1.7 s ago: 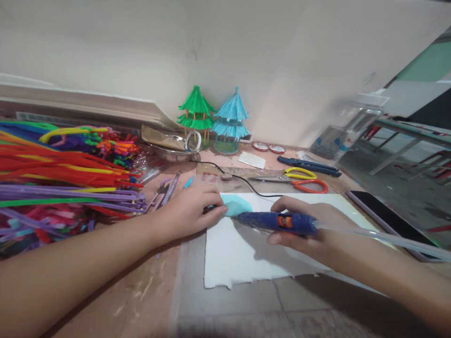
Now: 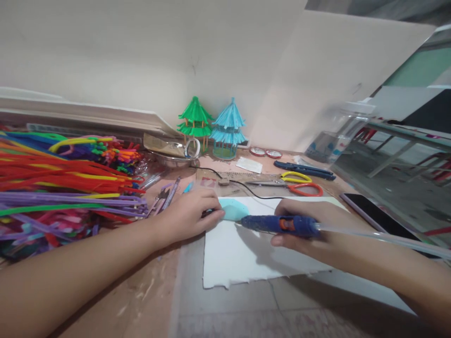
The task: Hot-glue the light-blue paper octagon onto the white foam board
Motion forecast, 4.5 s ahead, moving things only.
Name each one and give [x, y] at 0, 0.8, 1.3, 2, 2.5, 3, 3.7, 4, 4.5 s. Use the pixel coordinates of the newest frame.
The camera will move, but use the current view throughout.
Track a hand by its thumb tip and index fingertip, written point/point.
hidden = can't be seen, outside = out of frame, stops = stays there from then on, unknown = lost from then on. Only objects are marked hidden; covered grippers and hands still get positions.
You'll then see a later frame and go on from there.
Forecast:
blue hot glue gun: [282, 224] [277, 224] [277, 224] [285, 223] [308, 205] [281, 171] [266, 153] [266, 152] [271, 134]
left hand: [221, 212]/[215, 219] [222, 211]/[217, 218] [224, 212]/[218, 218] [225, 212]/[218, 218] [224, 212]/[217, 218] [222, 210]/[216, 217] [220, 209]/[215, 216] [219, 209]/[215, 216] [224, 188]/[238, 171]
right hand: [265, 237]/[281, 231] [259, 237]/[269, 223] [258, 238]/[273, 226] [264, 235]/[279, 223] [284, 217]/[289, 208] unknown

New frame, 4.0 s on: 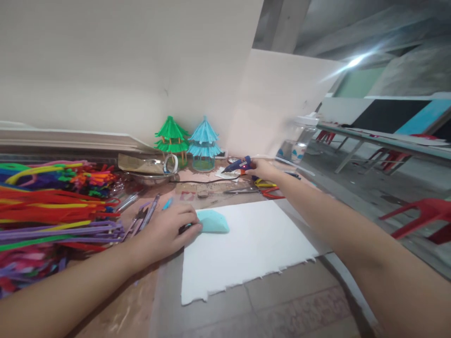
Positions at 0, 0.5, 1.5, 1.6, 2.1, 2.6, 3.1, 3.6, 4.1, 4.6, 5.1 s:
blue hot glue gun: [241, 164] [241, 149] [244, 151] [240, 154] [243, 162] stops
light-blue paper octagon: [211, 222] [210, 226] [214, 228] stops
left hand: [198, 224]/[195, 232] [201, 204]/[214, 186] [206, 216]/[208, 216] [204, 222]/[208, 220] [205, 223]/[208, 220] [207, 253]/[213, 235] [211, 257]/[214, 240] [211, 256]/[204, 249] [209, 254]/[208, 254] stops
right hand: [245, 174]/[245, 170] [243, 160]/[243, 161] [242, 161]/[240, 159] [239, 162]/[238, 160] [247, 174]/[248, 172] [237, 220]/[222, 222] [231, 238]/[220, 243] [228, 244]/[218, 246] [235, 240]/[226, 250] [239, 235]/[225, 243] [234, 236]/[222, 241]

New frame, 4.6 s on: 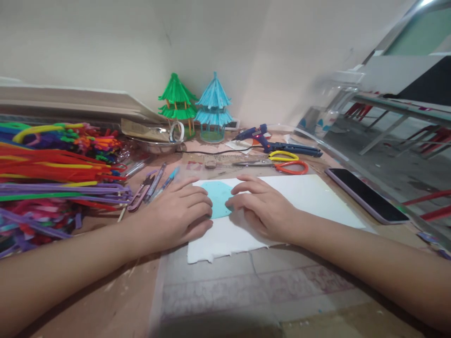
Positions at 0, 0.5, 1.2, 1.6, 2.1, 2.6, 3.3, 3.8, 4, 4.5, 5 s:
left hand: [211, 219]/[209, 218] [208, 219]/[210, 216] [207, 219]/[209, 219] [207, 219]/[209, 219] [207, 219]/[216, 200] [213, 228]/[224, 200] [204, 212]/[205, 182] [213, 234]/[227, 233] [217, 244]/[224, 209] [217, 253]/[227, 219] [213, 218]/[215, 194]
right hand: [243, 204]/[227, 211] [237, 204]/[225, 208] [230, 211]/[223, 217] [234, 208]/[224, 210] [240, 202]/[227, 206] [245, 183]/[238, 176] [243, 184]/[235, 178] [241, 185]/[234, 180] [241, 186]/[233, 181] [241, 187]/[231, 182] [241, 189]/[234, 187]

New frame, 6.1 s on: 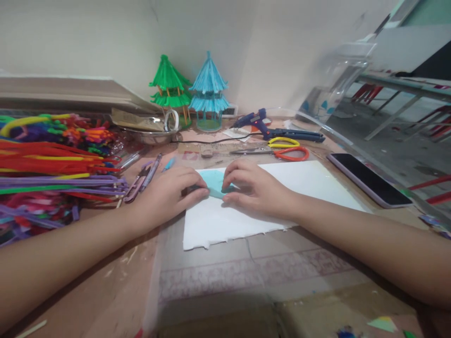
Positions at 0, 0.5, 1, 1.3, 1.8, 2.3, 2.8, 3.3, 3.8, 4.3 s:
blue hot glue gun: [252, 119] [252, 119] [248, 118] [240, 119] [264, 110] [267, 182] [246, 193] [246, 188] [243, 189] [247, 191]
left hand: [208, 189]/[202, 193] [203, 191]/[200, 194] [202, 190]/[200, 194] [201, 191]/[200, 194] [196, 186]/[199, 191] [199, 186]/[199, 191] stops
right hand: [221, 197]/[224, 193] [243, 168]/[244, 171] [248, 130]/[250, 127] [238, 131]/[243, 135] [251, 131]/[246, 132] [247, 205]/[260, 201] [236, 206]/[249, 197] [233, 202]/[243, 193] [230, 205]/[246, 197] [235, 208]/[245, 199]

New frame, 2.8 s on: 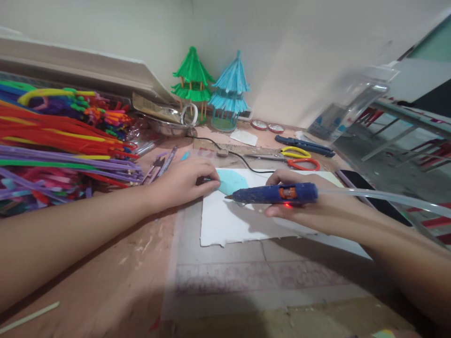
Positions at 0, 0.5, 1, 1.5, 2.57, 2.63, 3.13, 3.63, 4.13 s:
blue hot glue gun: [276, 194] [272, 190] [271, 191] [276, 193] [282, 194] [285, 194] [328, 105] [264, 118] [264, 125]
right hand: [258, 207]/[269, 199] [251, 202]/[261, 195] [250, 205]/[264, 199] [255, 209]/[263, 201] [263, 212]/[280, 207] [264, 212]/[281, 207] [298, 117]/[289, 139] [256, 131]/[260, 130] [272, 137]/[271, 135]

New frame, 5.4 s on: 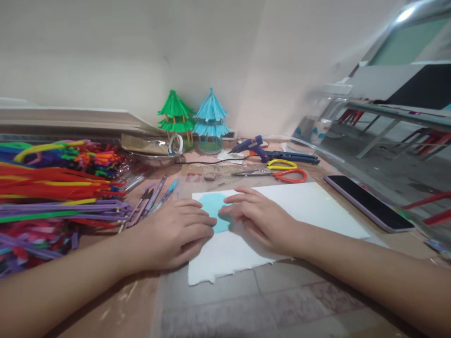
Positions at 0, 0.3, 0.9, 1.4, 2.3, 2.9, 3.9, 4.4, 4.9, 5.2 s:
left hand: [205, 235]/[214, 239] [204, 232]/[214, 234] [204, 231]/[205, 236] [213, 241]/[222, 207] [245, 253]/[241, 213] [260, 309]/[235, 304] [222, 237]/[214, 225] [223, 238]/[215, 229] [224, 230]/[219, 227] [223, 231]/[217, 226]
right hand: [241, 217]/[226, 226] [240, 228]/[230, 238] [235, 227]/[227, 236] [246, 198]/[236, 189] [245, 196]/[236, 188] [243, 196]/[234, 188] [239, 198]/[231, 193] [267, 172]/[262, 170] unknown

